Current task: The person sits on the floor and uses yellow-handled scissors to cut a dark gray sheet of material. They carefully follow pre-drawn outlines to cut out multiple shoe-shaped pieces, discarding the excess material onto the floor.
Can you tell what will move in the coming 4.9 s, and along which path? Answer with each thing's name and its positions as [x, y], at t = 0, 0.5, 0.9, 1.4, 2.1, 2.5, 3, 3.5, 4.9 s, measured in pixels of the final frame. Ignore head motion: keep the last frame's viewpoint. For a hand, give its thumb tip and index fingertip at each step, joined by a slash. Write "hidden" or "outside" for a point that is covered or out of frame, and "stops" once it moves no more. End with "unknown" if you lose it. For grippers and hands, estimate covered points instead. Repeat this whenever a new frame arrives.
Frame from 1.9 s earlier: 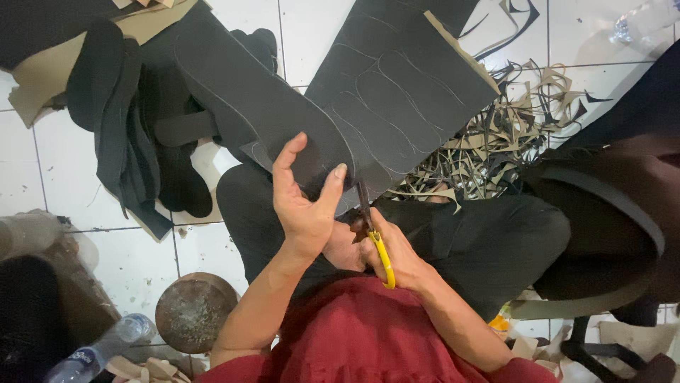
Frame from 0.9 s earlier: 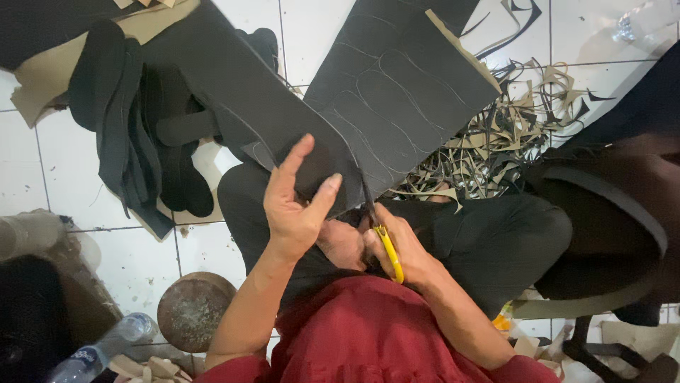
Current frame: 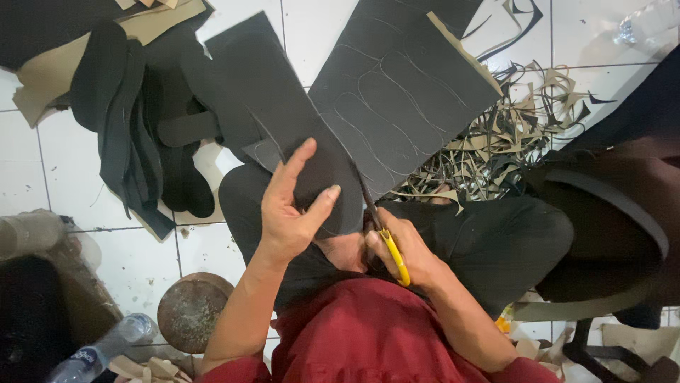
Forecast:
yellow-handled scissors: [380, 227] [386, 226] [377, 233] [382, 228] [383, 228] [386, 230] [384, 231] [384, 229] [393, 235]
dark gray insole piece: [290, 130] [305, 137] [300, 154] [328, 171] [328, 176] [328, 178] [332, 191] [332, 183] [350, 208]
left hand: [335, 192]/[311, 145] [337, 201]/[320, 152] [319, 176]/[297, 128] [343, 193]/[320, 142] [334, 188]/[317, 144] [334, 186]/[315, 139] [331, 183]/[313, 139] [329, 183]/[311, 141] [349, 193]/[331, 150]

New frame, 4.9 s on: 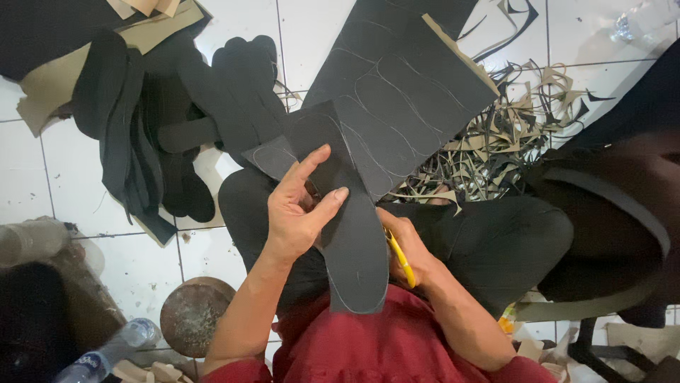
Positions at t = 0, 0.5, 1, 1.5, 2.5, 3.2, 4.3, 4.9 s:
yellow-handled scissors: [390, 236] [390, 239] [392, 229] [394, 215] [404, 222] [406, 219] [396, 217] [395, 218]
dark gray insole piece: [345, 211] [344, 206] [358, 222] [358, 245] [315, 247] [304, 221] [270, 192] [255, 156]
left hand: [344, 196]/[325, 153] [335, 182]/[315, 142] [347, 198]/[332, 153] [360, 216]/[356, 170] [333, 220]/[347, 180] [300, 175]/[320, 133] [360, 173]/[372, 185] [349, 179]/[350, 196]
right hand: [367, 242]/[364, 234] [365, 241]/[368, 242] [368, 236]/[368, 226] [381, 222]/[371, 201] [390, 225]/[400, 225] [393, 221]/[398, 229] [384, 210]/[374, 215] [385, 216]/[381, 223]

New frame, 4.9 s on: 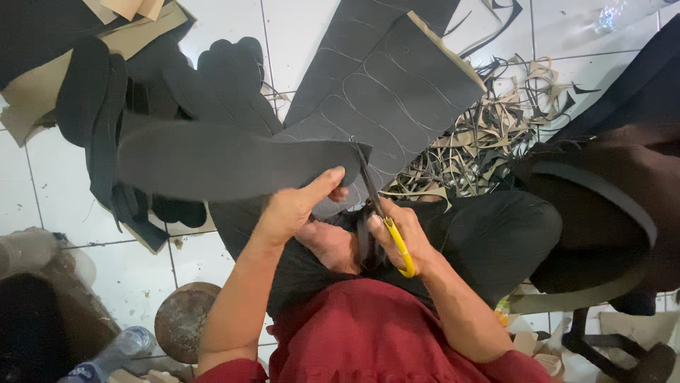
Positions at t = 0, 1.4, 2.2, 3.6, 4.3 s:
yellow-handled scissors: [385, 218] [385, 217] [391, 226] [391, 226] [389, 239]
dark gray insole piece: [239, 162] [277, 122] [283, 100] [325, 131] [314, 153]
left hand: [335, 181]/[337, 197] [349, 174]/[320, 147] [331, 186]/[312, 143] [343, 185]/[328, 136] [331, 165]/[309, 121]
right hand: [374, 216]/[370, 223] [373, 212]/[367, 218] [382, 225]/[387, 234] [384, 234]/[360, 210] [373, 240]/[369, 237]

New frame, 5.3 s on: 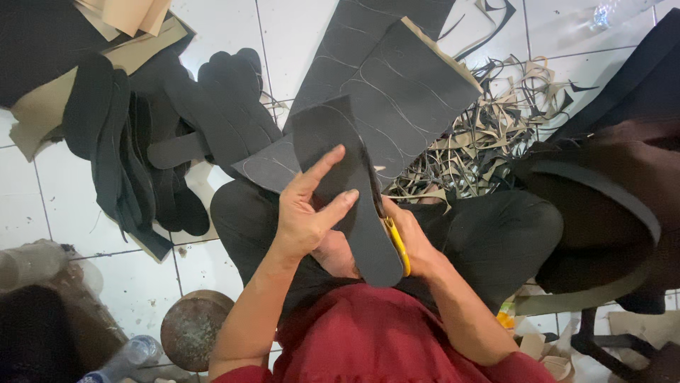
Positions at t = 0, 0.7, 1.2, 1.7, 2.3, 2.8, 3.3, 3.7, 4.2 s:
yellow-handled scissors: [388, 220] [389, 220] [391, 216] [392, 210] [403, 216] [416, 223] [419, 228] [407, 227] [390, 210]
dark gray insole piece: [348, 189] [335, 197] [347, 222] [342, 233] [322, 243] [304, 250] [291, 259] [288, 266] [312, 119]
left hand: [356, 198]/[338, 151] [340, 188]/[322, 142] [356, 200]/[341, 154] [357, 211]/[355, 166] [341, 219]/[351, 174] [332, 229]/[352, 188] [322, 239]/[351, 206] [328, 232]/[351, 218] [300, 174]/[268, 158]
right hand: [371, 230]/[362, 214] [382, 222]/[387, 231] [381, 216]/[374, 217] [384, 217]/[382, 208] [391, 219]/[395, 218] [405, 228]/[419, 229] [410, 238]/[424, 238] [400, 236]/[418, 239] [381, 214]/[379, 222]

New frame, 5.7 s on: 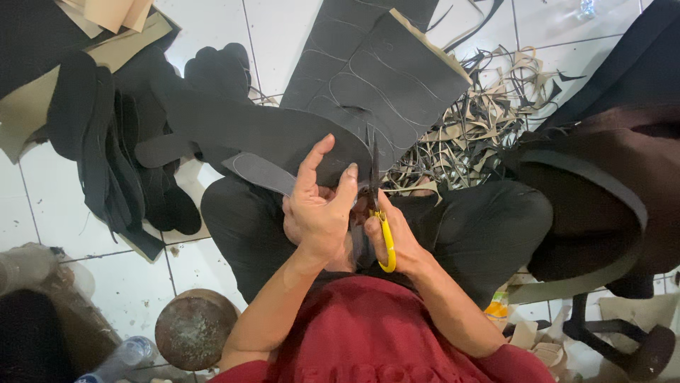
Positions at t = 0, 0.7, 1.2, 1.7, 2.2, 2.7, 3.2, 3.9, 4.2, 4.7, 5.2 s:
yellow-handled scissors: [378, 213] [388, 214] [390, 215] [394, 216] [416, 184] [396, 179] [406, 178] [406, 191] [407, 186] [420, 192] [423, 189]
dark gray insole piece: [278, 133] [278, 130] [275, 129] [276, 128] [234, 90] [250, 101] stops
dark gray sheet with outlines and tan edge: [382, 96] [382, 96] [382, 96] [382, 96] [382, 96] [382, 96] [382, 96] [390, 236] [391, 241] [377, 214] [374, 273]
left hand: [354, 170]/[325, 144] [349, 171]/[327, 140] [343, 179]/[327, 149] [340, 184]/[329, 153] [245, 158]/[235, 138] [316, 173]/[305, 146] [322, 189]/[303, 156] [326, 243]/[330, 189] [322, 243]/[329, 210] [330, 206]/[357, 187] [361, 289]/[349, 254]
right hand: [370, 218]/[357, 205] [376, 213]/[369, 219] [380, 215]/[378, 223] [386, 216]/[391, 226] [403, 186]/[401, 197] [385, 189]/[396, 189] [390, 184]/[396, 183] [388, 200]/[392, 195] [388, 199]/[392, 194] [416, 177]/[404, 188] [392, 188]/[410, 180]

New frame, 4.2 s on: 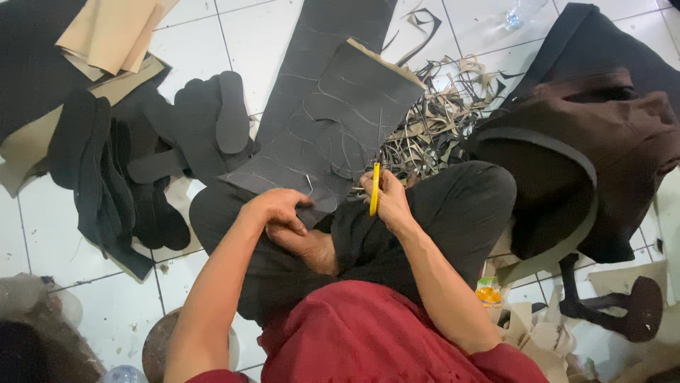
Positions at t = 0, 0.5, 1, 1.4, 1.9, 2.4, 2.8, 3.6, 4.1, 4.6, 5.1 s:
yellow-handled scissors: [377, 168] [390, 174] [393, 172] [386, 180] [358, 260] [358, 254] [352, 253] [349, 252] [360, 262] [343, 242] [338, 242]
dark gray sheet with outlines and tan edge: [331, 136] [317, 114] [312, 141] [280, 138] [262, 119] [263, 125] [263, 125] [273, 136] [277, 133] [258, 132] [253, 137]
left hand: [306, 233]/[312, 207] [304, 180]/[327, 162] [340, 256]/[327, 225] [300, 210]/[280, 174] [278, 183]/[245, 133] [294, 198]/[264, 150] [296, 204]/[266, 155] [271, 189]/[238, 148] [290, 201]/[264, 161] [286, 214]/[257, 173] [263, 204]/[236, 170]
right hand: [361, 180]/[365, 178] [384, 159]/[376, 173] [364, 173]/[381, 166] [367, 184]/[372, 190] [349, 272]/[352, 267] [349, 261]/[355, 263] [347, 262]/[350, 272] [340, 259]/[348, 267] [344, 264]/[335, 271] [337, 257]/[335, 259] [331, 245]/[343, 256]

